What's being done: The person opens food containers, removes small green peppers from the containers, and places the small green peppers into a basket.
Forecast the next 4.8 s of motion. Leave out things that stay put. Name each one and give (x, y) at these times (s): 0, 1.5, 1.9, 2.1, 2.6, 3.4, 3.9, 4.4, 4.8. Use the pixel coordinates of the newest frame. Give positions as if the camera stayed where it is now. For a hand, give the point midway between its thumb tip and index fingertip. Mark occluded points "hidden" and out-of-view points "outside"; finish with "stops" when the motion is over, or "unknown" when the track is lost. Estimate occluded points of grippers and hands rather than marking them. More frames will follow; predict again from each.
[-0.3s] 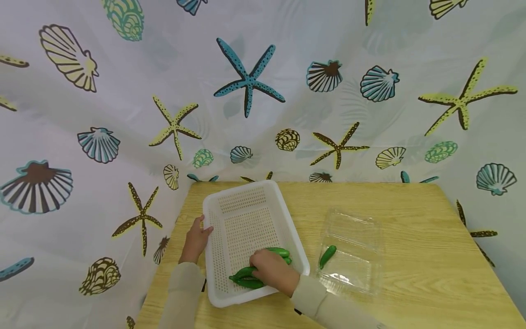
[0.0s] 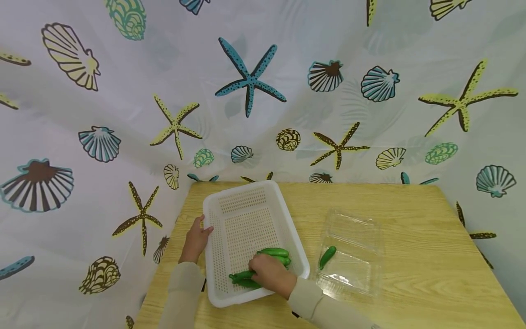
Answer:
right hand: (254, 269) (265, 254) (283, 244) (296, 239) (320, 244) (325, 253) (324, 255) (325, 255) (327, 249)

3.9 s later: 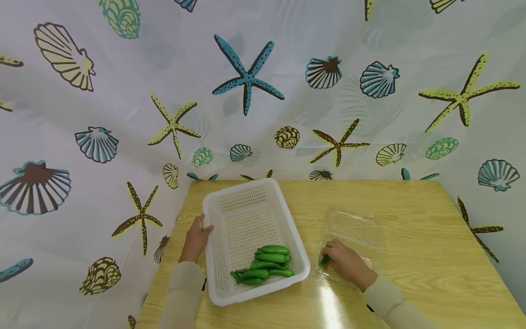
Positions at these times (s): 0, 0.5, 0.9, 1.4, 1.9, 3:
short green pepper: (325, 259) (327, 258) (330, 248) (315, 236) (284, 237) (261, 250)
right hand: (324, 254) (325, 254) (327, 248) (313, 234) (286, 235) (268, 246)

